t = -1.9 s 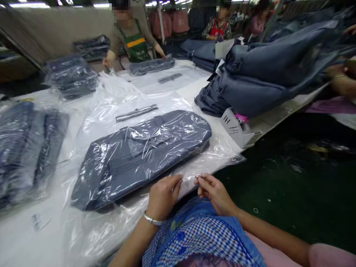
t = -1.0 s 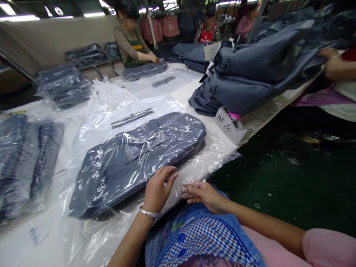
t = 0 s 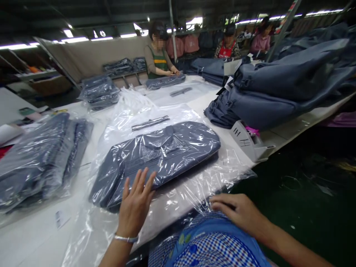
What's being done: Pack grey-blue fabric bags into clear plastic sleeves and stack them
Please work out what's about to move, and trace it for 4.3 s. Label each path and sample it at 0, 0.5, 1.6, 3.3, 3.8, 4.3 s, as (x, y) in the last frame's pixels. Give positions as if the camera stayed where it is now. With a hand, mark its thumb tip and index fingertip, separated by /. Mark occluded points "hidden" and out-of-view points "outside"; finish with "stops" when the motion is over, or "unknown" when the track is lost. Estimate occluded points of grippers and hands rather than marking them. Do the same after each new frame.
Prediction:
grey-blue fabric bag: (156, 162) (161, 158) (163, 157) (163, 157) (181, 151) (171, 152)
clear plastic sleeve: (159, 174) (165, 171) (169, 175) (155, 154) (179, 148) (170, 150)
left hand: (150, 189)/(155, 173) (105, 208)/(114, 187) (137, 233)/(146, 225) outside unknown
right hand: (213, 204)/(208, 203) (217, 152)/(209, 141) (211, 199)/(202, 189) unknown

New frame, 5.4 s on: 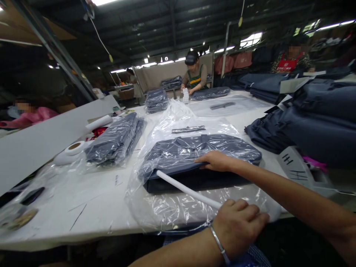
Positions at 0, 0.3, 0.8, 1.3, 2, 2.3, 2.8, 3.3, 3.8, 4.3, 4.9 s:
grey-blue fabric bag: (200, 159) (199, 162) (195, 161) (188, 163) (195, 161) (195, 161) (192, 160) (192, 160) (192, 160) (193, 156) (190, 156)
clear plastic sleeve: (198, 154) (196, 156) (192, 157) (185, 158) (192, 161) (192, 163) (191, 166) (190, 173) (190, 176) (197, 175) (184, 176)
white foam strip: (214, 204) (216, 224) (196, 197) hidden hidden hidden hidden hidden hidden hidden hidden
left hand: (263, 226)/(267, 217) (246, 234)/(256, 225) (222, 203)/(232, 197) (208, 175)/(211, 175) (201, 184)/(205, 184) (196, 192)/(202, 188) (184, 182)/(184, 174) (183, 203)/(187, 199) (185, 210)/(190, 206) (177, 175)/(179, 166) (159, 193)/(163, 180)
right hand: (203, 167)/(194, 163) (202, 167)/(194, 163) (202, 168)/(195, 163) (205, 168)/(194, 165) (204, 177)/(196, 170) (204, 186)/(197, 174) (210, 183)/(206, 172) (229, 189)/(220, 178) (227, 190)/(219, 181) (199, 174)/(197, 160) (240, 186)/(237, 168)

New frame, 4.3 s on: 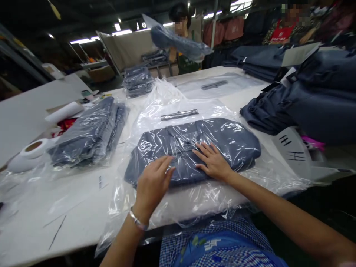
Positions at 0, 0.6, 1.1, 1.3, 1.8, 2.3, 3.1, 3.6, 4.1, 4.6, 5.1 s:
clear plastic sleeve: (192, 163) (182, 164) (181, 167) (185, 168) (186, 157) (194, 155) (200, 152) (204, 150) (204, 150) (203, 150) (201, 152)
left hand: (172, 173)/(173, 162) (152, 192)/(156, 177) (151, 193)/(157, 179) (151, 192)/(156, 178) (150, 191)/(156, 178) (150, 207)/(151, 191) (137, 192)/(137, 187) (129, 176)/(131, 175) (143, 181)/(143, 176) (143, 167)/(141, 169) (141, 165)/(139, 168)
right hand: (197, 166)/(193, 151) (239, 172)/(237, 155) (253, 208)/(243, 191) (244, 210)/(234, 200) (221, 153)/(219, 155) (214, 154)/(216, 154) stops

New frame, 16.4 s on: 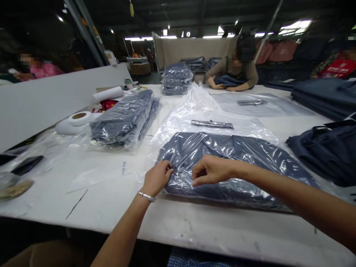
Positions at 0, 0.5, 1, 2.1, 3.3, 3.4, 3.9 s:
grey-blue fabric bag: (234, 169) (234, 169) (234, 169) (243, 175) (241, 167) (242, 177) (244, 189)
clear plastic sleeve: (234, 169) (225, 168) (230, 168) (230, 171) (230, 158) (231, 168) (239, 185)
left hand: (171, 170)/(170, 169) (172, 170)/(171, 169) (171, 170)/(171, 170) (213, 192)/(212, 168) (192, 160)/(186, 150) (195, 172)/(192, 163) (266, 259)/outside
right hand: (195, 187)/(196, 186) (182, 173)/(185, 167) (188, 151)/(194, 149) (249, 207)/(251, 206) (290, 127)/(267, 125) (273, 124)/(260, 123) (219, 136)/(220, 130)

